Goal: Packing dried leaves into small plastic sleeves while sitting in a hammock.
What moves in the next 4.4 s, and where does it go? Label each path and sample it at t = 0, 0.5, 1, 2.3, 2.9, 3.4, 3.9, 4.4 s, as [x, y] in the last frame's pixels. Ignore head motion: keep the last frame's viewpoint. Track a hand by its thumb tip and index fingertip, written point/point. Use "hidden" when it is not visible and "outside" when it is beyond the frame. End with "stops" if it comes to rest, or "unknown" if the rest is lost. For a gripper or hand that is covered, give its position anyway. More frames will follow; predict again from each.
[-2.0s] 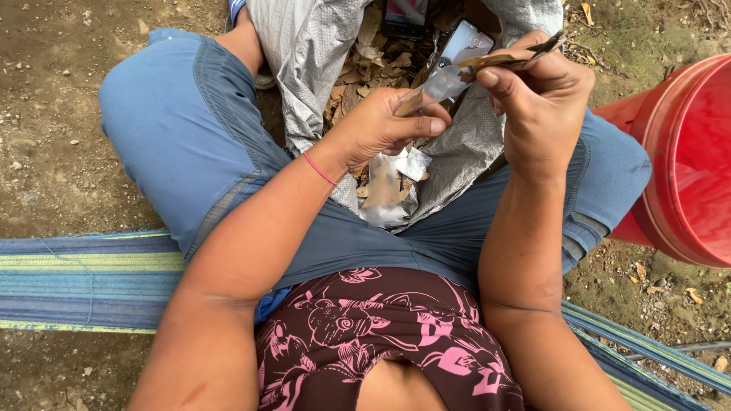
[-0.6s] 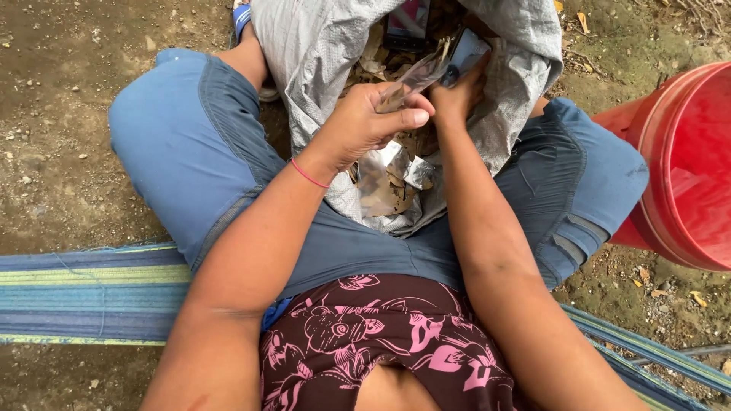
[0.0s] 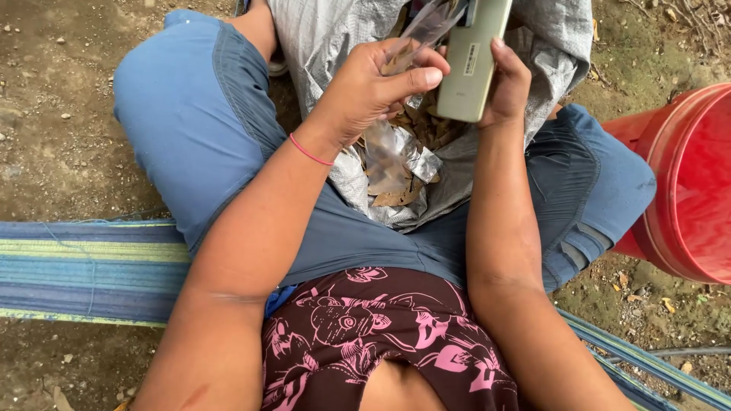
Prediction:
smartphone with pale green back: [473, 57] [480, 57] [500, 78] stops
clear plastic sleeve: [411, 46] [406, 46] [410, 50] [430, 65] [436, 114] [440, 117] [453, 114] [435, 117]
dried brown leaves: hidden hidden hidden [548, 76] [495, 107] [457, 115] [463, 110] hidden
left hand: [440, 73]/[443, 74] [437, 73]/[440, 72] [442, 69]/[443, 70] [454, 92]/[453, 86] [448, 145]/[442, 143] [455, 136]/[455, 149] [466, 128]/[462, 161] [456, 142]/[454, 141]
right hand: [494, 41]/[475, 26] [460, 62]/[490, 33] [422, 100]/[421, 105] [547, 85]/[549, 88] [517, 125]/[514, 107] [477, 126]/[475, 113] [509, 82]/[505, 88] [464, 100]/[451, 106]

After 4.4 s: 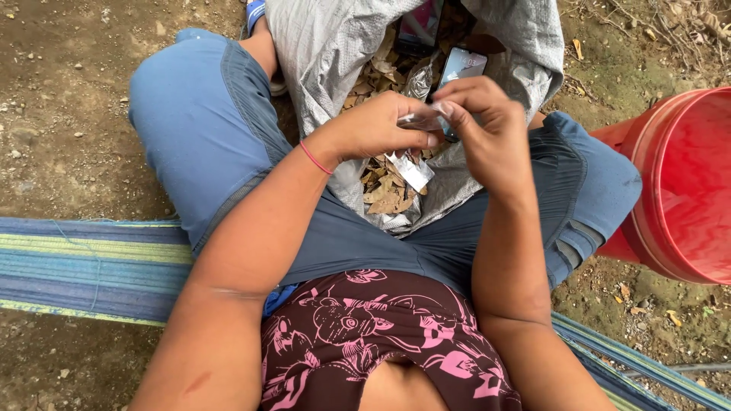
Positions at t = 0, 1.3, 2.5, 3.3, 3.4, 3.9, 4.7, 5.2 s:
clear plastic sleeve: [418, 120] [356, 105] [391, 101] [447, 89] [451, 78] [423, 102] [425, 107] [576, 105]
left hand: [439, 144]/[438, 143] [403, 57]/[428, 20] [442, 106]/[416, 108] [439, 120]/[419, 140] [423, 88]/[424, 104] [417, 99]/[420, 97] [422, 103]/[427, 100] [439, 96]/[446, 119]
right hand: [442, 102]/[432, 109] [416, 101]/[419, 87] [457, 97]/[455, 88] [452, 87]/[440, 80] [470, 76]/[458, 70] [434, 104]/[423, 110] [449, 87]/[452, 97] [707, 129]/[693, 117]

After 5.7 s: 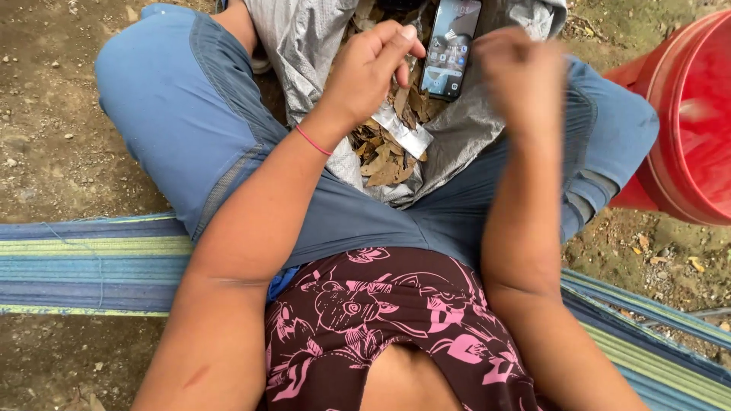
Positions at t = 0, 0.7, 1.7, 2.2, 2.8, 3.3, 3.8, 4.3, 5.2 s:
clear plastic sleeve: [403, 131] [418, 84] [390, 106] [391, 106] [390, 109] [417, 42] [416, 110] [425, 103] [433, 124]
left hand: [411, 31]/[423, 59] [419, 45]/[432, 77] [412, 42]/[419, 43] [415, 47]/[420, 49] [413, 47]/[419, 50] [378, 15]/[386, 9] [431, 95]/[414, 87] [426, 107]/[422, 101] [427, 128]/[419, 122]
right hand: [499, 58]/[494, 53] [416, 74]/[421, 80] unknown

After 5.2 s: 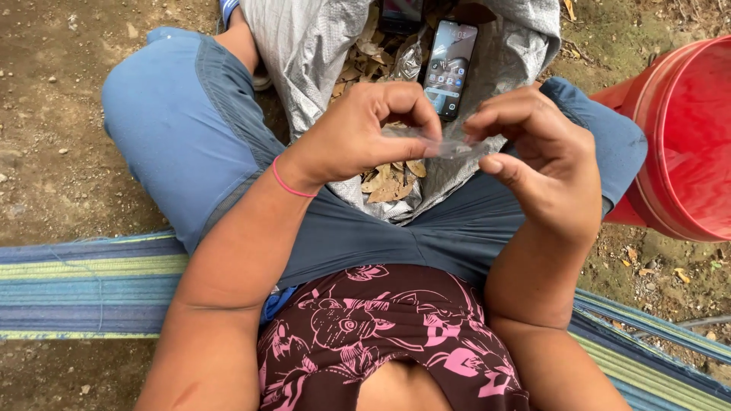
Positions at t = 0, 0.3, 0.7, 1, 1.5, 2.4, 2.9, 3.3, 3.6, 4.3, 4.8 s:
clear plastic sleeve: [448, 147] [440, 193] [447, 251] [382, 59] [365, 62] [389, 67] [391, 51] [399, 59] [387, 54] [390, 56] [413, 57]
bunch of dried olive-brown leaves: hidden hidden hidden hidden [399, 94] [426, 71] [440, 57] [440, 75] [446, 58] [444, 58] [471, 59]
left hand: [441, 150]/[434, 144] [459, 210]/[473, 194] [458, 214]/[462, 212] [407, 75]/[400, 74] [398, 71]/[388, 59] [422, 70]/[416, 69] [412, 58]/[410, 69] [426, 62]/[422, 51] [417, 60]/[417, 51] [419, 56]/[416, 49] [425, 69]/[424, 61]
right hand: [476, 163]/[474, 120] [469, 217]/[475, 210] [533, 283]/[498, 287] [402, 122]/[410, 130] [402, 99]/[397, 103] [414, 82]/[421, 83] [427, 74]/[432, 66] [416, 89]/[431, 94] [440, 74]/[448, 70] [424, 70]/[426, 62] [443, 67]/[444, 69]

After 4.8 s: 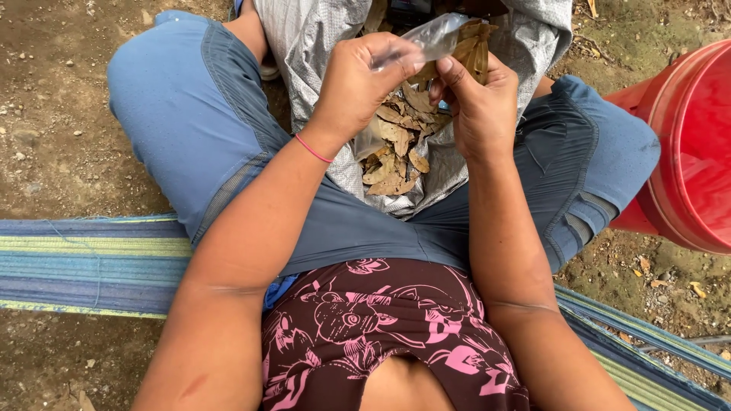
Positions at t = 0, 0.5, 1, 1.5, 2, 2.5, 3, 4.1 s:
clear plastic sleeve: [411, 48] [428, 82] [410, 63] [429, 92] [431, 113] [348, 47] [457, 61] [410, 93]
bunch of dried olive-brown leaves: [471, 51] [547, 67] [445, 67] hidden hidden hidden hidden hidden
left hand: [422, 60]/[422, 53] [442, 104]/[438, 107] [433, 103]/[435, 101] [419, 113]/[437, 115] [433, 99]/[417, 146] [370, 8]/[402, 52] [434, 59]/[431, 88] [423, 76]/[431, 68]
right hand: [441, 59]/[443, 62] [523, 58]/[518, 65] [463, 72]/[480, 32] [473, 86]/[464, 73] [482, 119]/[476, 115] [394, 101]/[391, 112] [493, 52]/[485, 52] [431, 77]/[433, 64]

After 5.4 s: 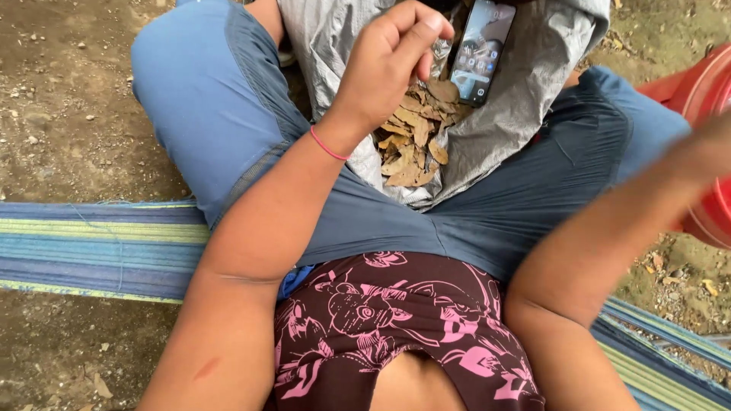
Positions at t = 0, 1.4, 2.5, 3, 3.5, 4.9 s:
left hand: [436, 21]/[449, 41] [431, 26]/[437, 22] [423, 36]/[430, 40] [422, 38]/[427, 39] [418, 36]/[424, 39] [427, 51]/[432, 53]

